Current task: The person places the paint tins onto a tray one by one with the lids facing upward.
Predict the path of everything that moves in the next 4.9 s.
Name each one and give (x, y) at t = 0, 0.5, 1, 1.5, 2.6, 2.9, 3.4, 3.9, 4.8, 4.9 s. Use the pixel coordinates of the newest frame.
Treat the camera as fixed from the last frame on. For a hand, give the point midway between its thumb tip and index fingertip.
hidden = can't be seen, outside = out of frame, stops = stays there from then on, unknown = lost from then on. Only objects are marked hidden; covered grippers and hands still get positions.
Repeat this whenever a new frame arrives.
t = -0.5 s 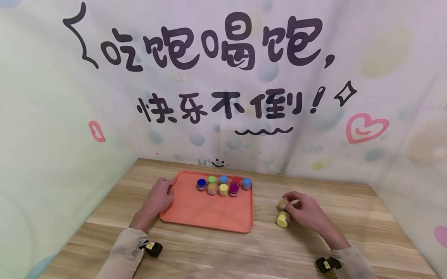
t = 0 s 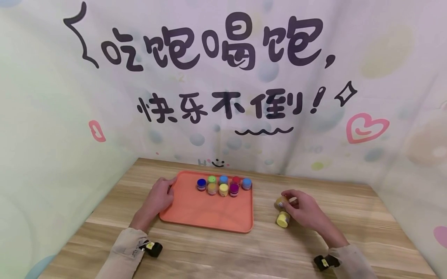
ochre paint tin: (281, 203) (265, 195) (252, 192) (247, 190) stops
right hand: (280, 199) (263, 192) (249, 190) (244, 189) (244, 194) (245, 194) (249, 191) (258, 192) (276, 205) (277, 207)

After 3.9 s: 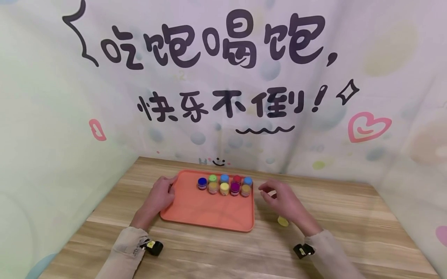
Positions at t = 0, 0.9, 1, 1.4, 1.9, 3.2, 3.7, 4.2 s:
yellow paint tin: (283, 221) (283, 221) (283, 221) (283, 219) (283, 219) (261, 207) (248, 202) (244, 201)
right hand: (259, 191) (277, 204) (278, 206) (278, 210) (277, 210) (259, 200) (245, 197) (240, 199)

